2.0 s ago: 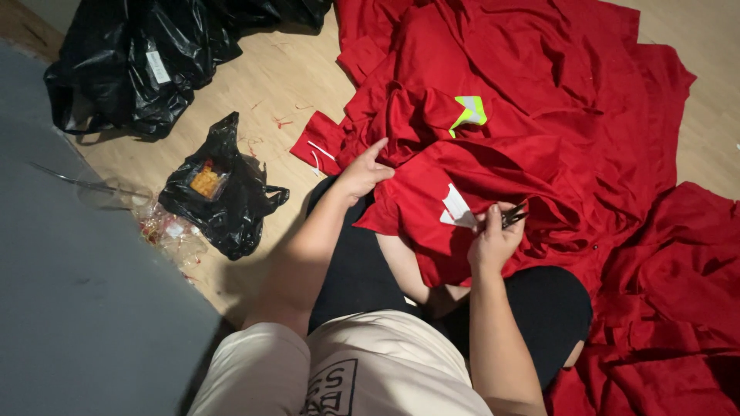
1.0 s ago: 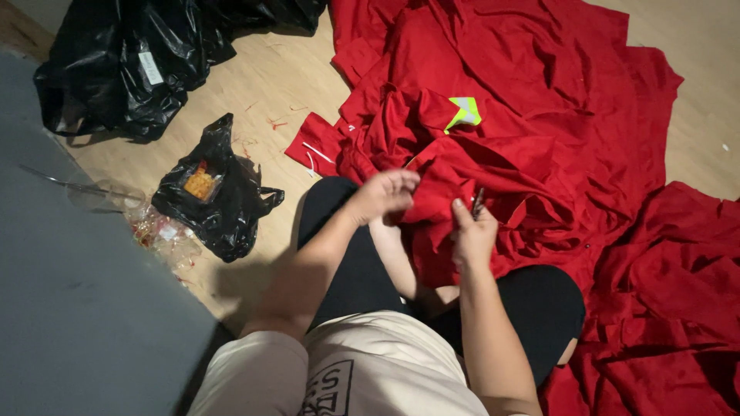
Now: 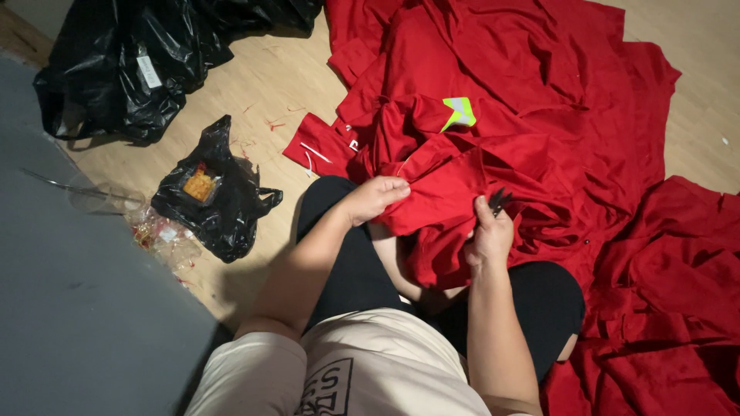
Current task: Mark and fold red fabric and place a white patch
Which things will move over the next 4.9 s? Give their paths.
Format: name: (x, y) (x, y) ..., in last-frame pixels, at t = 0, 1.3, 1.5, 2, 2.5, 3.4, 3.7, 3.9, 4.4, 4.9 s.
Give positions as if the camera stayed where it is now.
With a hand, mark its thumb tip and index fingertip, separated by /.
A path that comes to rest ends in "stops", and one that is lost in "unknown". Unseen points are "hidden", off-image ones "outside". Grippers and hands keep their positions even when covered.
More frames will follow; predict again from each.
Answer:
red work jacket with reflective stripe: (462, 191) (463, 192) (462, 191) (469, 189) (473, 199) stops
black thread snips: (498, 202) (517, 204) (523, 205) (555, 212) (576, 218) (569, 221) (569, 218) (569, 218) (569, 218) (564, 214)
left hand: (414, 194)/(415, 196) (374, 158)/(381, 156) (380, 174)/(372, 167) (386, 186)/(386, 175) (380, 179)/(388, 176) (404, 151)/(402, 150) (367, 154)/(360, 165) (396, 190)/(389, 168) (410, 212)/(418, 204) (414, 202)/(417, 197)
right hand: (481, 199)/(482, 212) (501, 198)/(502, 205) (507, 198)/(509, 205) (541, 200)/(544, 207) (556, 203)/(563, 212) (552, 207)/(556, 216) (551, 207)/(555, 218) (552, 208)/(556, 218) (551, 207)/(557, 218) (545, 206)/(553, 218)

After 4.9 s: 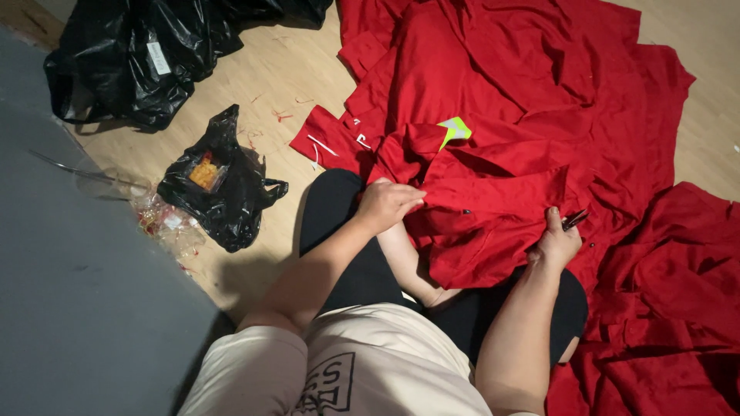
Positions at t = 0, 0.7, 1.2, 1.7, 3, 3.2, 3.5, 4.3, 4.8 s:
red work jacket with reflective stripe: (480, 202) (481, 203) (481, 187) (484, 192) (481, 195) (483, 193) (481, 195) (480, 186) (480, 187)
black thread snips: (572, 218) (585, 225) (456, 208) (444, 211) (435, 215) (422, 210) (407, 206) (463, 210) (478, 212)
left hand: (422, 201)/(425, 196) (417, 211)/(414, 196) (405, 189)/(405, 191) (379, 169)/(384, 168) (387, 187)/(386, 189) (386, 185)/(385, 187) (364, 165)/(366, 172) (388, 173)/(395, 175) (401, 172)/(411, 176)
right hand: (553, 209)/(560, 222) (572, 210)/(584, 213) (450, 215)/(461, 193) (437, 220)/(448, 200) (426, 225)/(436, 204) (415, 221)/(426, 200) (404, 218)/(415, 200) (453, 205)/(457, 199) (466, 207)/(470, 201)

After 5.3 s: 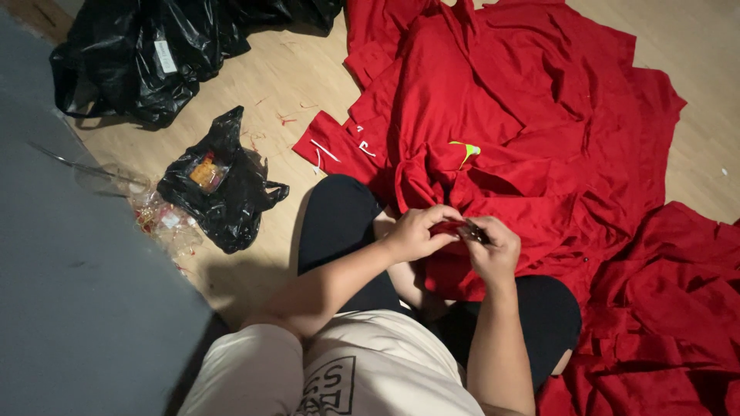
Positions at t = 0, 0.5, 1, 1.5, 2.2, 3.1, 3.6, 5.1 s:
red work jacket with reflective stripe: (486, 202) (497, 219) (514, 219) (501, 213) (496, 211) (498, 205) (488, 202) (512, 204)
black thread snips: (475, 233) (565, 298) (640, 260) (604, 244) (593, 247) (586, 243) (586, 240) (647, 269)
left hand: (458, 238)/(461, 216) (413, 159)/(426, 154) (429, 150)/(448, 144) (426, 167)/(439, 162) (444, 201)/(438, 206) (475, 236)/(473, 233) (370, 147)/(381, 165) (413, 138)/(413, 133)
right hand: (460, 228)/(466, 224) (533, 276)/(537, 266) (609, 241)/(624, 254) (580, 233)/(592, 238) (574, 236)/(578, 244) (565, 235)/(572, 242) (565, 232)/(573, 238) (602, 262)/(622, 255)

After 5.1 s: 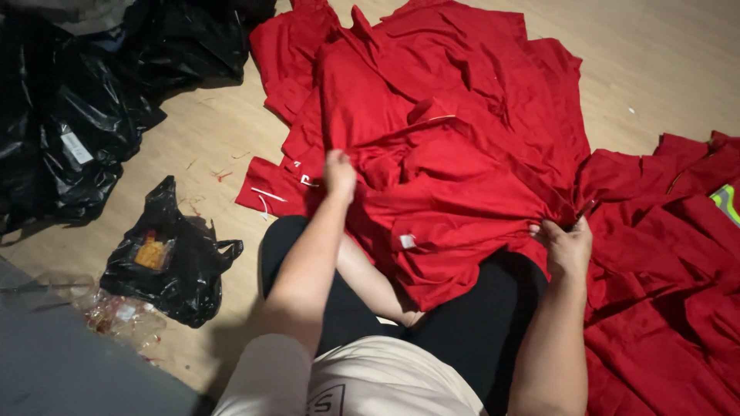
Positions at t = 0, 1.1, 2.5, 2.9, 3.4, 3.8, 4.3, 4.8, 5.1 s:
red work jacket with reflective stripe: (451, 191) (455, 204) (445, 203) (451, 204) (449, 205) (445, 205) (458, 209) stops
black thread snips: (582, 215) (641, 229) (579, 218) (574, 220) (521, 217) (529, 215) (523, 225) stops
left hand: (344, 154)/(343, 150) (317, 184)/(317, 173) (298, 185)/(298, 173) (300, 188)/(299, 172) (302, 186)/(301, 171) (323, 195)/(308, 170) (401, 228)/(396, 205) (401, 230)/(399, 211) (401, 230)/(399, 214)
right hand: (543, 220)/(558, 209) (622, 229)/(637, 217) (555, 205)/(566, 192) (552, 212)/(561, 202) (513, 216)/(516, 210) (525, 212)/(525, 210) (519, 230)/(522, 230) (517, 226)/(523, 220) (517, 226)/(521, 220)

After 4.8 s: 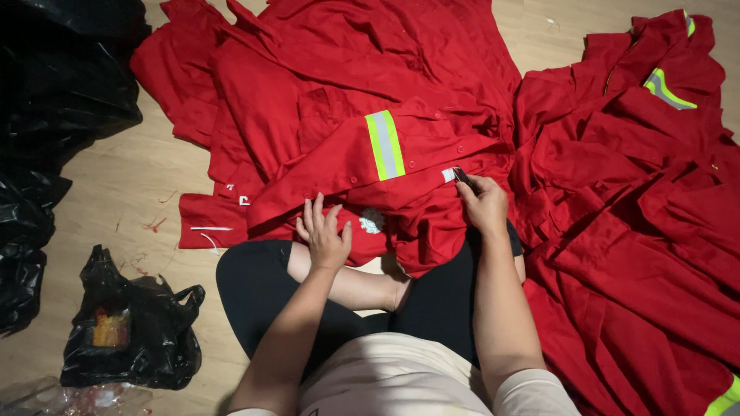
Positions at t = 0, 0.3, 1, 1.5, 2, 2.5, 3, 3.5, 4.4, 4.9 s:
red work jacket with reflective stripe: (399, 187) (398, 189) (395, 189) (395, 190) (394, 191) (394, 193) (385, 183) (396, 183) (381, 183) (381, 181)
black thread snips: (465, 179) (463, 179) (451, 180) (453, 180) (450, 179) (473, 179) (446, 187) (460, 174) (428, 215) (434, 209)
left hand: (349, 224)/(340, 207) (349, 224)/(342, 210) (348, 225)/(344, 213) (348, 225)/(343, 214) (348, 226)/(343, 214) (344, 225)/(340, 217) (301, 194)/(285, 169) (401, 260)/(393, 223) (355, 207)/(364, 211) (350, 203)/(359, 207)
right hand: (458, 184)/(463, 175) (459, 183)/(462, 176) (448, 188)/(454, 179) (450, 188)/(457, 179) (447, 188)/(453, 179) (461, 181)/(463, 175) (444, 191)/(442, 184) (454, 182)/(449, 170) (404, 215)/(419, 214) (406, 220)/(421, 216)

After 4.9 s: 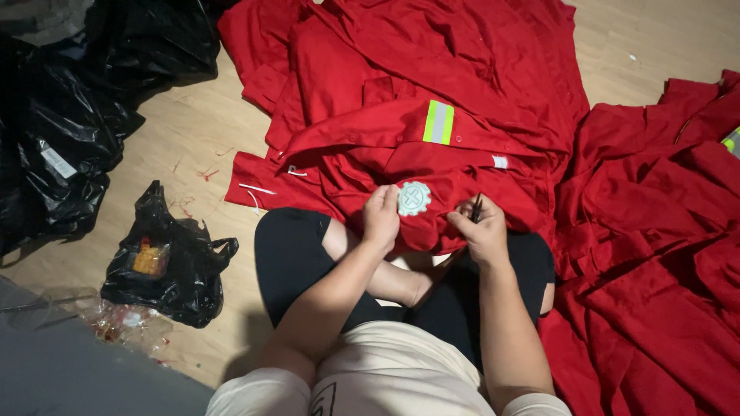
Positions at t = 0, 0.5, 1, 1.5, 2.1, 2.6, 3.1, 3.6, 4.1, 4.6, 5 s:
black thread snips: (476, 209) (449, 226) (458, 217) (463, 209) (433, 213) (447, 226) (444, 230) stops
left hand: (394, 187)/(402, 193) (397, 184)/(404, 192) (418, 205)/(419, 196) (412, 200)/(416, 188) (414, 202)/(392, 169) (424, 215)/(413, 178) (422, 187)/(399, 156) (430, 199)/(398, 163) (435, 214)/(397, 165) (436, 215)/(398, 169) (434, 214)/(396, 175)
right hand: (446, 214)/(462, 213) (446, 230)/(439, 222) (442, 216)/(436, 205) (449, 204)/(446, 204) (425, 219)/(429, 211) (455, 234)/(440, 225) stops

